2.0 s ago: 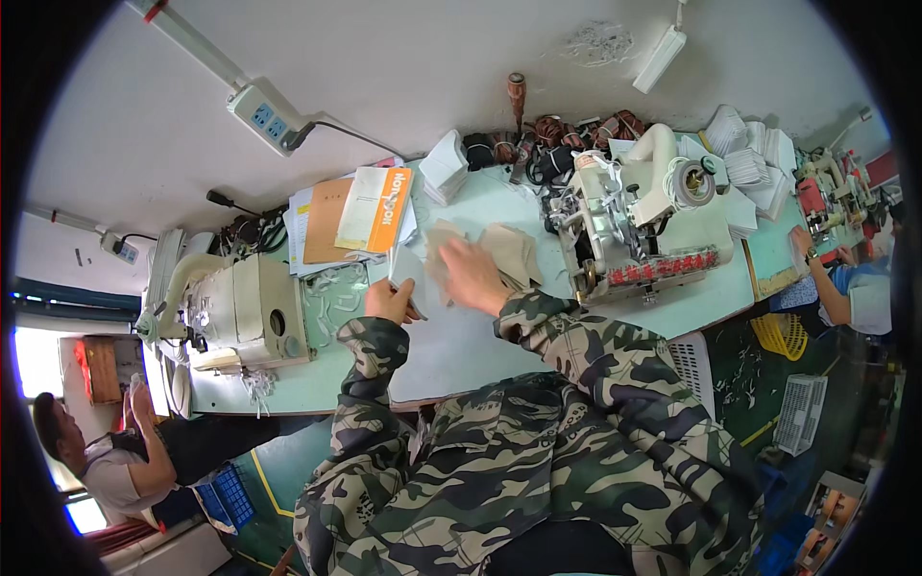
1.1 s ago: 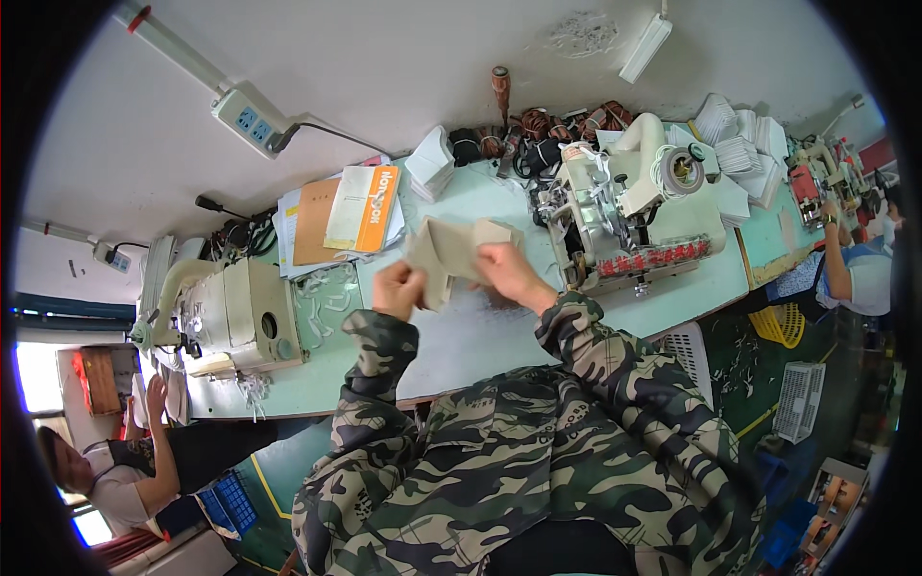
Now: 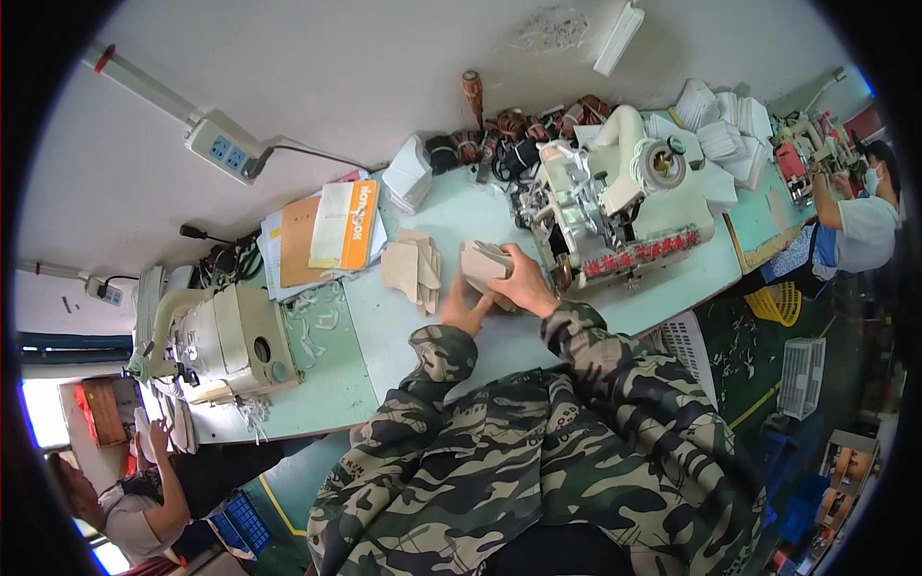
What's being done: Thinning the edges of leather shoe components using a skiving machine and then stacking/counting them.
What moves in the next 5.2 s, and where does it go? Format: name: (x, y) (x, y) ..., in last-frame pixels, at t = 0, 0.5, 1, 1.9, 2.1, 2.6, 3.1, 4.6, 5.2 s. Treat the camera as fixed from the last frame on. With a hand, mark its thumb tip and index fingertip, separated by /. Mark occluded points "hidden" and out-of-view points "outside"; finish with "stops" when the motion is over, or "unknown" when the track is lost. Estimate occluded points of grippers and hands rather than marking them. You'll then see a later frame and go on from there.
stack of beige leather pieces: (487, 266) (469, 292) (483, 305) (462, 333) (462, 327) (471, 327) (538, 282) hidden (548, 268)
beige and white leather piece: hidden hidden hidden hidden hidden hidden hidden (599, 241) (680, 172)
left hand: (492, 296)/(465, 281) (477, 298)/(457, 289) (468, 302)/(454, 296) (449, 325)/(434, 317) (461, 322)/(440, 310) (481, 343)/(472, 311) (504, 289)/(498, 268) (545, 250)/(536, 248) (491, 290)/(477, 286)
right hand: (489, 283)/(503, 250) (482, 293)/(482, 285) (507, 320)/(501, 288) (483, 352)/(468, 317) (483, 346)/(471, 305) (482, 361)/(468, 319) (585, 300)/(579, 278) (603, 241)/(603, 228) (661, 220)/(658, 206)

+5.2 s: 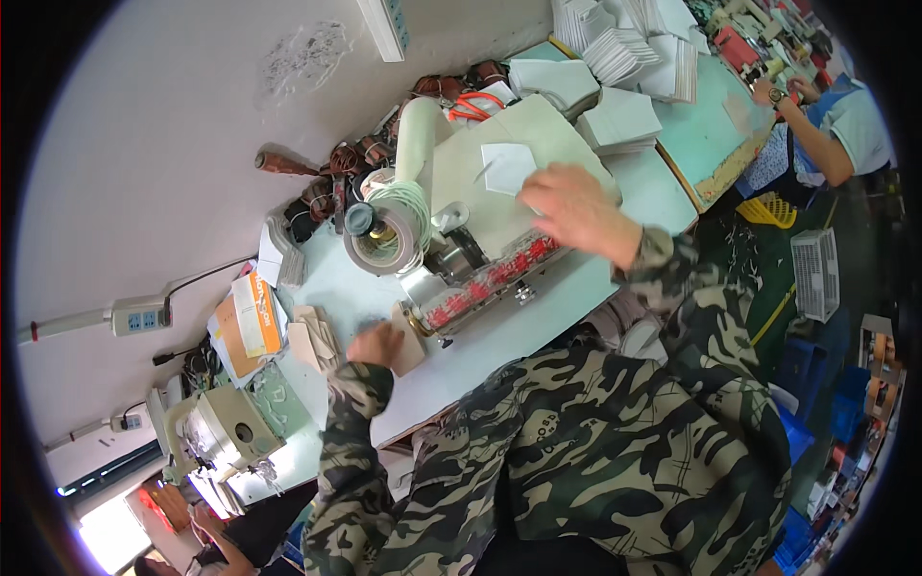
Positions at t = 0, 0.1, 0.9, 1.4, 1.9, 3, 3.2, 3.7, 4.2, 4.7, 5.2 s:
beige and white leather piece: hidden hidden (458, 295) (507, 172) (507, 172) hidden hidden hidden hidden hidden hidden
beige and white leather piece: hidden hidden hidden hidden (399, 352) (506, 172) (506, 172) hidden hidden hidden hidden
beige and white leather piece: hidden hidden hidden hidden hidden (403, 334) (438, 303) (502, 161) (502, 161) hidden hidden
beige and white leather piece: hidden hidden hidden hidden hidden hidden hidden hidden (407, 340) (515, 149) (513, 169)
left hand: (397, 334)/(387, 332) (400, 343)/(390, 343) (437, 272)/(434, 267) (381, 342)/(367, 335) (397, 329)/(400, 323) (412, 318)/(410, 321) (438, 268)/(434, 247) (388, 327)/(380, 315) (409, 316)/(408, 322) (397, 337)/(386, 326) (378, 342)/(374, 336)
right hand: (538, 219)/(528, 202) (519, 254)/(513, 231) (481, 257)/(467, 228) (502, 256)/(493, 230) (485, 266)/(481, 244) (477, 268)/(472, 245) (477, 260)/(463, 238) (507, 230)/(499, 206) (473, 275)/(461, 253) (530, 204)/(514, 165) (507, 195)/(508, 142)

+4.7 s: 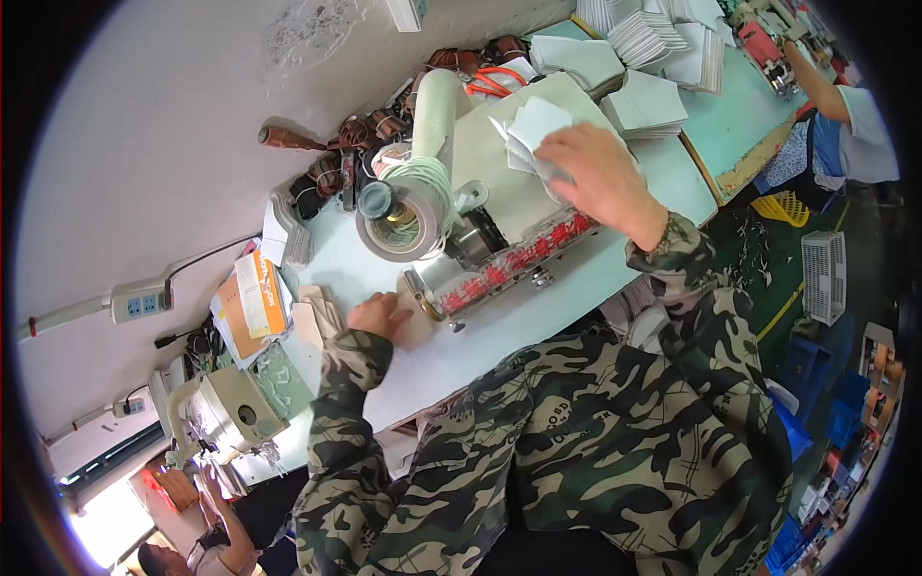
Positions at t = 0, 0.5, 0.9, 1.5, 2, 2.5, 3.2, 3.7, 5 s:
beige and white leather piece: (542, 127) (539, 147) (561, 151) hidden hidden hidden hidden hidden hidden
beige and white leather piece: hidden (396, 322) (456, 290) (512, 147) (523, 143) (517, 150) (535, 156) hidden hidden
beige and white leather piece: hidden hidden hidden hidden (392, 312) (431, 318) (435, 298) (530, 159) hidden
left hand: (408, 314)/(396, 302) (388, 319)/(384, 313) (463, 258)/(460, 259) (400, 308)/(388, 300) (386, 310)/(379, 306) (434, 286)/(436, 301) (442, 274)/(442, 257) (392, 291)/(377, 275) (393, 306)/(379, 296)
right hand: (555, 184)/(541, 143) (532, 173)/(537, 118) (508, 256)/(498, 225) (524, 234)/(515, 202) (538, 156)/(537, 91) (534, 136)/(539, 119) (489, 260)/(473, 221) (550, 207)/(538, 146) (544, 215)/(541, 187)

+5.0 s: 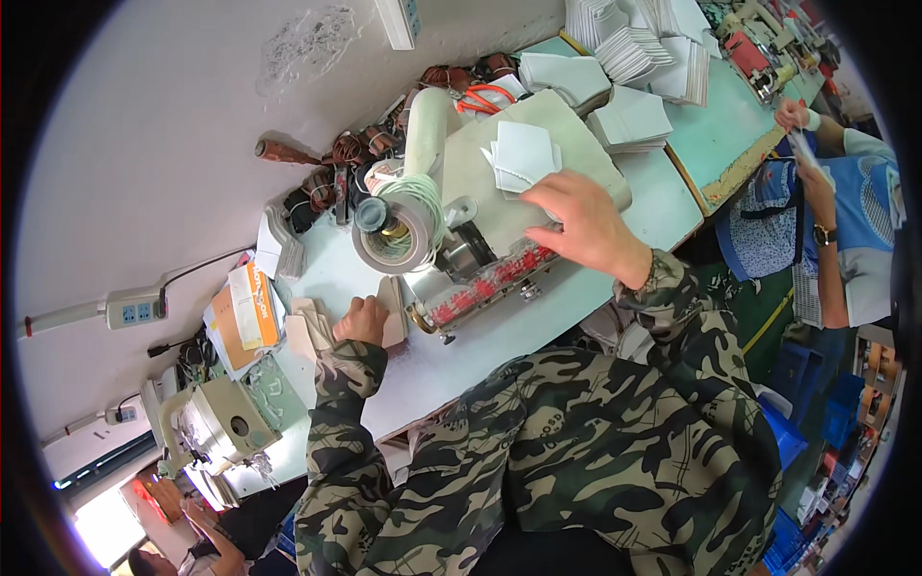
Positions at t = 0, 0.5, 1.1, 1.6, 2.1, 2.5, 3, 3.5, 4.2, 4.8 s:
beige and white leather piece: hidden (418, 322) (531, 146) (531, 153) hidden hidden hidden hidden hidden hidden
beige and white leather piece: hidden hidden hidden (418, 323) (508, 140) (528, 156) (528, 156) (528, 156) hidden hidden
beige and white leather piece: hidden hidden hidden hidden hidden (380, 340) (419, 309) (467, 287) (522, 151) (535, 160)
left hand: (387, 317)/(373, 307) (422, 293)/(422, 297) (392, 318)/(378, 305) (418, 299)/(416, 301) (375, 301)/(359, 294) (379, 310)/(384, 319) (425, 283)/(424, 279) (430, 278)/(431, 270) (400, 325)/(393, 315) (389, 324)/(392, 323)
right hand: (534, 228)/(531, 201) (487, 273)/(480, 247) (537, 206)/(531, 184) (481, 259)/(473, 238) (537, 194)/(530, 165) (506, 251)/(506, 229) (479, 270)/(470, 235) (490, 260)/(474, 233) (531, 201)/(529, 146) (487, 284)/(484, 247)

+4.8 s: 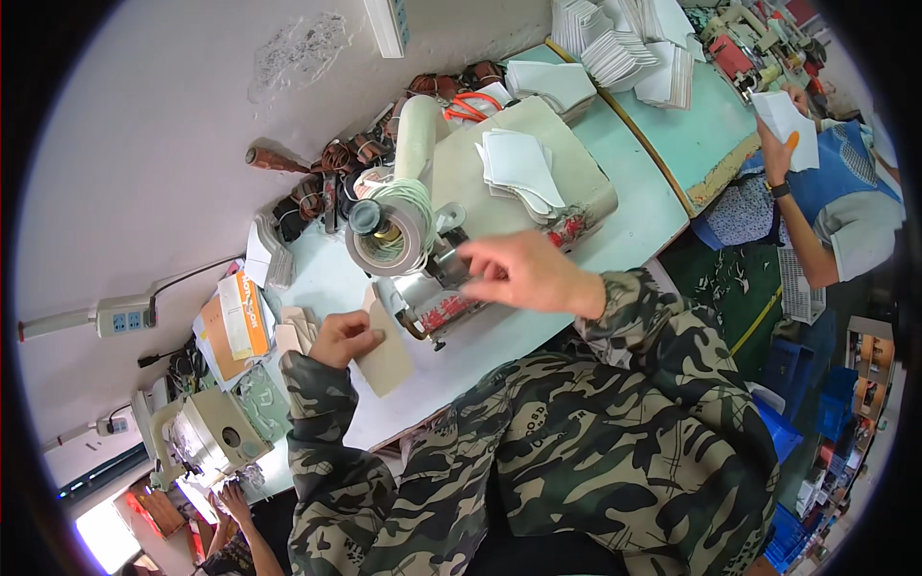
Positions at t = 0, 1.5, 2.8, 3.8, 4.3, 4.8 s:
beige and white leather piece: (383, 353) (498, 160) hidden hidden hidden hidden
beige and white leather piece: hidden hidden hidden (413, 335) (463, 226) (493, 159)
left hand: (377, 331)/(380, 330) (367, 316)/(362, 312) (394, 353)/(383, 332) (417, 313)/(417, 322) (366, 272)/(356, 269) (369, 327)/(360, 320)
right hand: (474, 287)/(470, 251) (509, 186)/(512, 118) (475, 275)/(482, 282) (463, 283)/(471, 282) (488, 224)/(475, 197) (495, 188)/(494, 123)

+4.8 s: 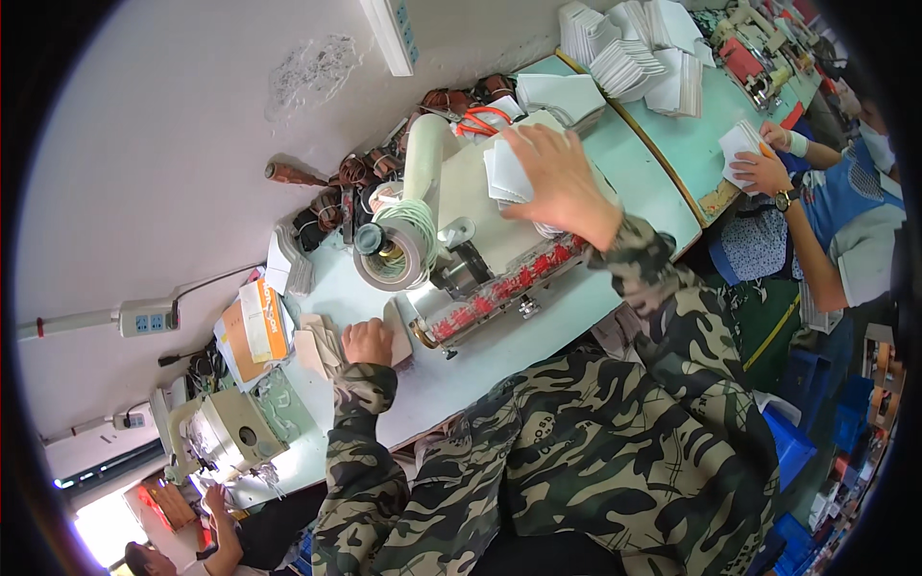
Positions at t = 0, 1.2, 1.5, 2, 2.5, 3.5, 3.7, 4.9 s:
beige and white leather piece: hidden hidden hidden (418, 324) (522, 164) (528, 170) (528, 170) hidden
beige and white leather piece: hidden hidden hidden (333, 279) (353, 264) (420, 343) (417, 325) (531, 168)
left hand: (386, 326)/(378, 320) (387, 323)/(383, 315) (385, 325)/(379, 320) (407, 305)/(408, 307) (348, 267)/(346, 249) (412, 330)/(415, 327) (409, 308)/(406, 309) (390, 347)/(394, 344)
right hand: (513, 197)/(512, 131) (500, 290)/(497, 263) (514, 193)/(514, 110) (474, 291)/(463, 255) (532, 215)/(520, 188) (499, 272)/(495, 243) (487, 288)/(480, 259) (493, 309)/(488, 289)

